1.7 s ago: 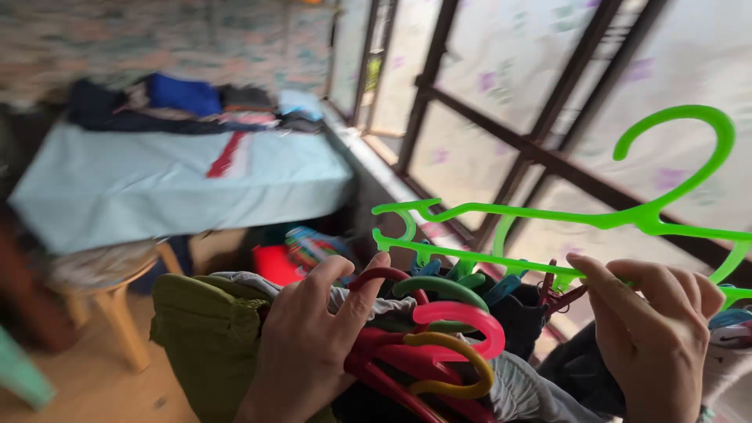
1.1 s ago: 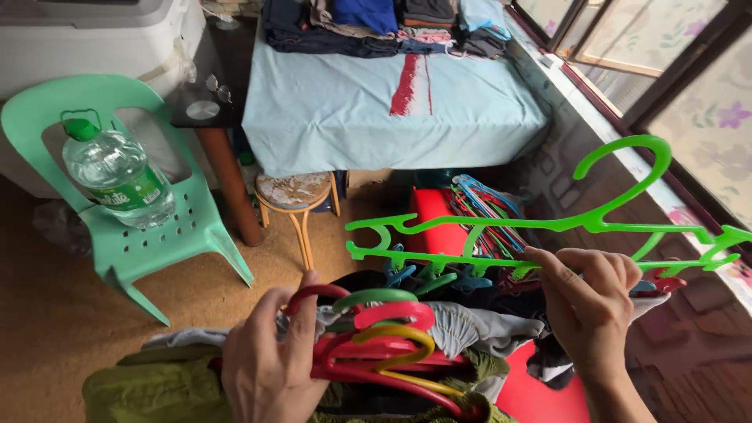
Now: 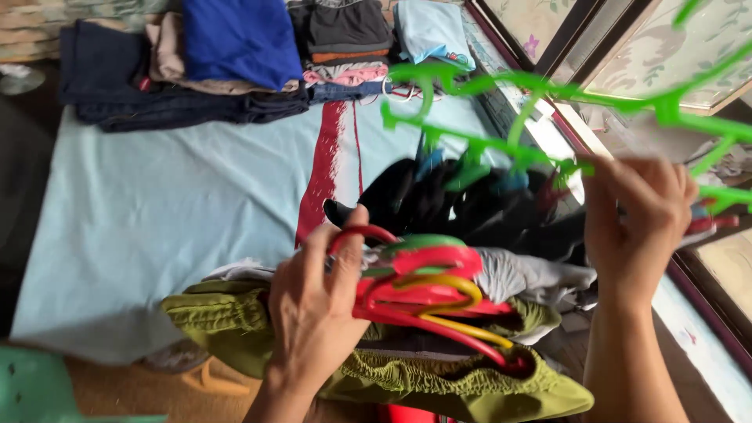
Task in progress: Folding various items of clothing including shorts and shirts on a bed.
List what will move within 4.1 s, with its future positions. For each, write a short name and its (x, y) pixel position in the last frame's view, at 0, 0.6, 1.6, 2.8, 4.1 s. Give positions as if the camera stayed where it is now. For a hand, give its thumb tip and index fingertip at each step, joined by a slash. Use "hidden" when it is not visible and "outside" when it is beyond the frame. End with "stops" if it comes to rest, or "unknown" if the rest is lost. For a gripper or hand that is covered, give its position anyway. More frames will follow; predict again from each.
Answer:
green clip hanger with socks: (576, 129) (443, 118) (416, 121) stops
bunch of clothes on red hangers: (394, 329) (354, 188) (402, 188) (398, 174) (398, 174)
olive green shorts: (376, 370) (331, 215) (386, 206) (351, 194) (444, 227)
dark red hanger: (376, 311) (327, 158) (415, 124) (393, 155) (537, 64)
grey boxer briefs: (523, 280) (411, 125) hidden (387, 124) (387, 124)
yellow hanger: (435, 311) (351, 148) (428, 132) stops
left hand: (371, 280)/(356, 212) (323, 161)/(317, 106) (406, 147)/(395, 144) (306, 114)/(313, 110) (456, 210)/(454, 215)
right hand: (583, 179)/(576, 167) (462, 119)/(458, 107) (464, 182)/(469, 157) (438, 195)/(443, 189) (547, 100)/(544, 94)

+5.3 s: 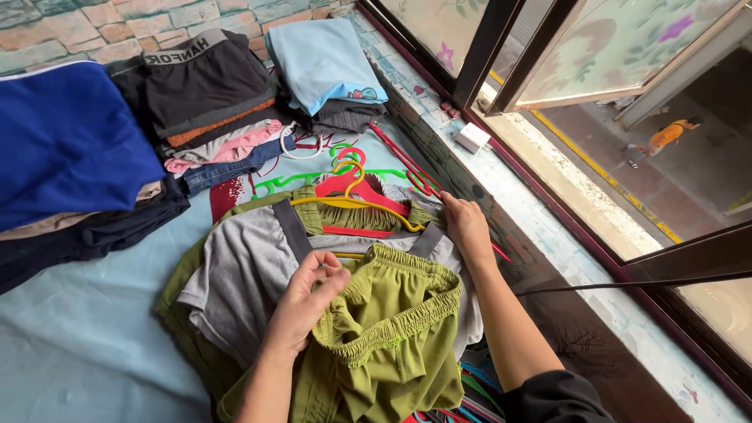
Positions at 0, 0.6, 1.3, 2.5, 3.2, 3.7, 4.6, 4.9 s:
olive green shorts: (388, 341) (283, 356) (87, 367) (39, 375) (123, 334) (104, 328) (59, 368) (87, 353)
dark red hanger: (437, 188) (2, 318) stops
left hand: (345, 277)/(338, 269) (118, 286)/(116, 285) (139, 390)/(124, 367) outside (56, 392)/(74, 392) outside/(1, 413) outside outside/(52, 329)
right hand: (444, 206)/(440, 191) (330, 334)/(347, 318) (96, 326)/(78, 315) (169, 257)/(152, 252) (112, 381)/(109, 381) (97, 370)/(105, 367) (120, 319)/(131, 316) (98, 335)/(86, 321)

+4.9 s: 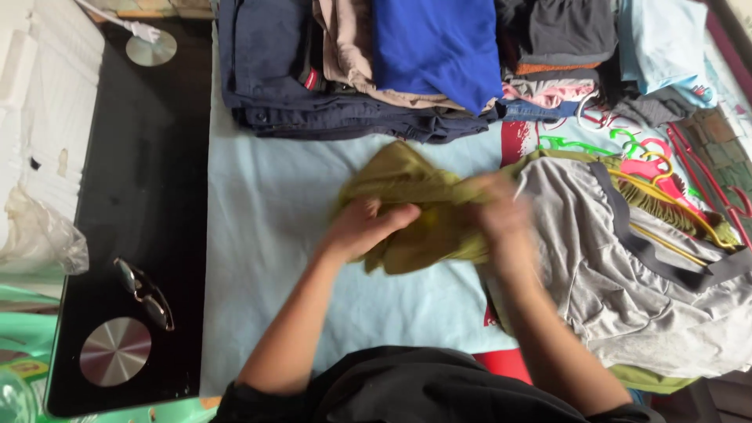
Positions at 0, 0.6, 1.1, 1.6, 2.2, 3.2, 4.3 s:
olive green shorts: (417, 211) (403, 252) (402, 263) (403, 137) (394, 229) (377, 256) (388, 231)
left hand: (390, 196)/(411, 180) (327, 189)/(333, 177) (382, 260)/(387, 238) (309, 145)/(313, 141) (358, 297)/(361, 293) (346, 194)/(362, 172) (378, 208)/(380, 203)
right hand: (478, 204)/(468, 188) (479, 200)/(483, 186) (474, 201)/(470, 188) (539, 157)/(530, 143) (420, 284)/(425, 271) (509, 231)/(500, 217) (409, 276)/(406, 254)

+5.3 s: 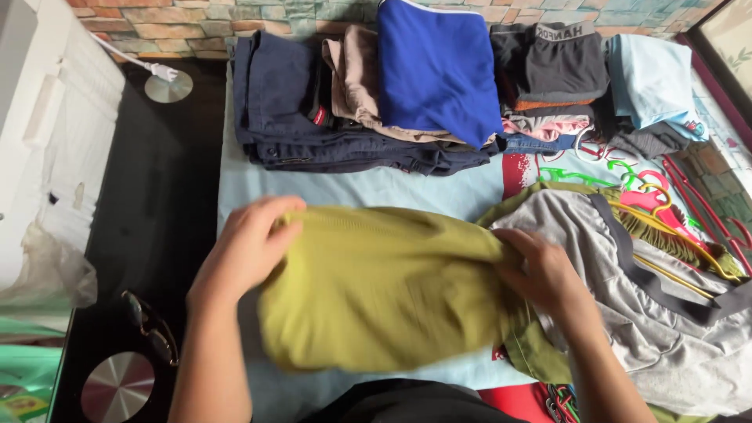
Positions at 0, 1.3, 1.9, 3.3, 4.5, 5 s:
olive green shorts: (388, 288) (384, 277) (394, 289) (396, 282) (457, 327) (386, 265)
left hand: (294, 230)/(301, 209) (336, 200)/(347, 186) (412, 223)/(409, 204) (319, 314)/(312, 308) (416, 342)/(399, 322) (334, 240)/(326, 215)
right hand: (505, 276)/(500, 234) (448, 293)/(450, 282) (489, 317)/(503, 292) (411, 207)/(404, 192) (451, 259)/(456, 240) (445, 228)/(447, 207)

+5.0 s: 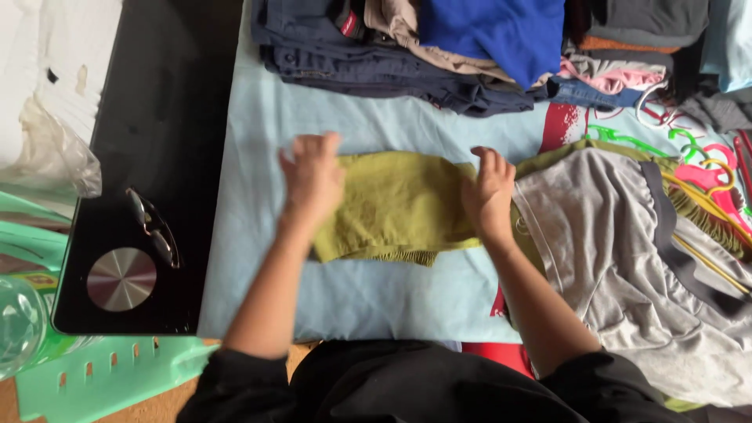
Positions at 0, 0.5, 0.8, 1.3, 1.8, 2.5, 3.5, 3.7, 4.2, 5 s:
olive green shorts: (394, 206) (382, 209) (386, 213) (446, 211) (644, 125) outside (636, 4) stops
grey boxer briefs: (629, 264) (629, 264) (629, 264) (629, 264) (629, 264) (629, 264) (629, 264) (632, 256) (640, 274) (526, 271)
yellow hanger: (705, 202) (705, 202) (705, 202) (705, 202) (705, 202) (705, 202) (705, 202) (705, 202) (648, 196) (642, 212)
left hand: (343, 171)/(337, 143) (378, 265)/(360, 254) (378, 246)/(387, 249) (414, 210)/(420, 201) (560, 120)/(559, 95) outside (539, 167)/(535, 139) (520, 180)/(506, 169) (528, 194)/(509, 149) (411, 161)/(417, 154)
right hand: (464, 177)/(471, 153) (402, 191)/(407, 155) (413, 195)/(420, 181) (476, 224)/(472, 168) (655, 143)/(651, 88) outside (616, 173)/(616, 153) (624, 223)/(636, 205) (546, 234)/(545, 223) (677, 226)/(660, 236)

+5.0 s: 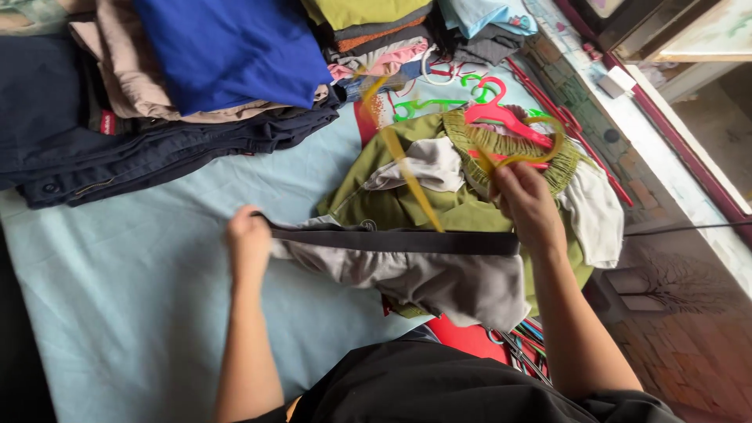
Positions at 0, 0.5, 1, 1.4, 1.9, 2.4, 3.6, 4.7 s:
grey boxer briefs: (411, 268) (431, 294) (510, 222) (503, 232) (359, 223) (258, 298) (264, 284) (278, 277)
yellow hanger: (470, 170) (512, 121) (616, 118) (580, 121) (580, 121) (580, 121) (580, 121) hidden
left hand: (265, 218)/(268, 209) (421, 285)/(429, 282) (554, 149)/(562, 148) (517, 148)/(522, 147) (230, 181)/(236, 173) (120, 373)/(113, 347) (134, 289)/(151, 278) (245, 343)/(244, 320)
right hand: (494, 173)/(488, 187) (520, 139)/(526, 126) (624, 135)/(622, 103) (554, 157)/(555, 134) (371, 186)/(369, 179) (361, 359)/(346, 354) (355, 170)/(364, 166) (289, 208)/(258, 193)

